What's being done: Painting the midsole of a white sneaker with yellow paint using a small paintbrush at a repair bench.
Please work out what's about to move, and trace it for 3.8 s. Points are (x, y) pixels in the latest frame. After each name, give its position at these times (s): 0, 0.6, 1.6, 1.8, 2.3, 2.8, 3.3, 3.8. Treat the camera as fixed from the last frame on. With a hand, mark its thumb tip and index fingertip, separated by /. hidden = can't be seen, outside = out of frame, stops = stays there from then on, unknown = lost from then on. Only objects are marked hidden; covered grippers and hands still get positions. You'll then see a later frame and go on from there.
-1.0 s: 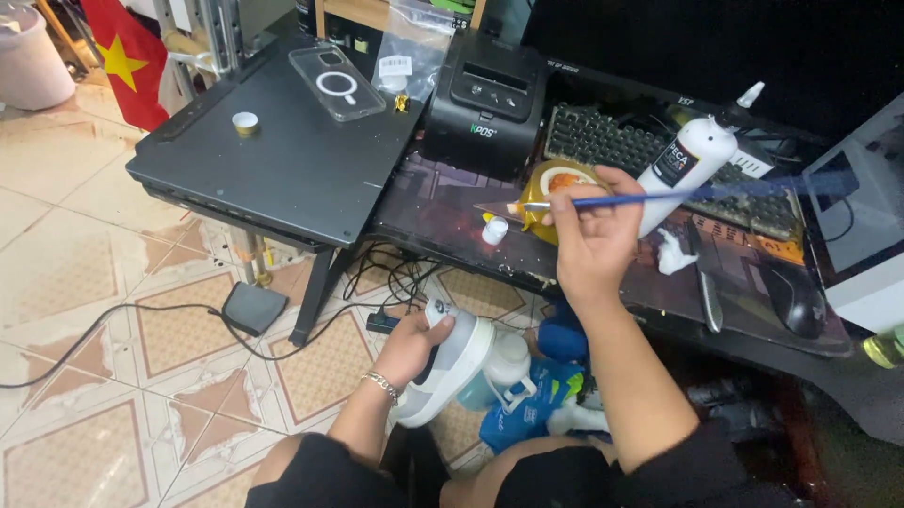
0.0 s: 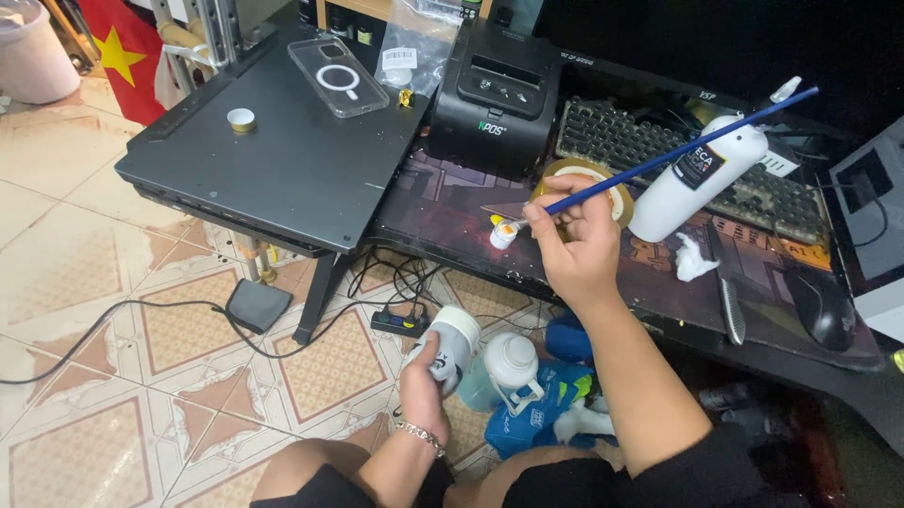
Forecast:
white and grey sneaker: (448, 353) (453, 357) (433, 369) stops
blue-handled paintbrush: (661, 159) (694, 202) (593, 434) (589, 434) (594, 449) (591, 443) stops
left hand: (436, 336)/(446, 343) (453, 324)/(451, 344) (470, 324)/(453, 343) stops
right hand: (530, 210)/(548, 187) (578, 196)/(603, 195) (503, 382)/(515, 402) (501, 378)/(511, 398) stops

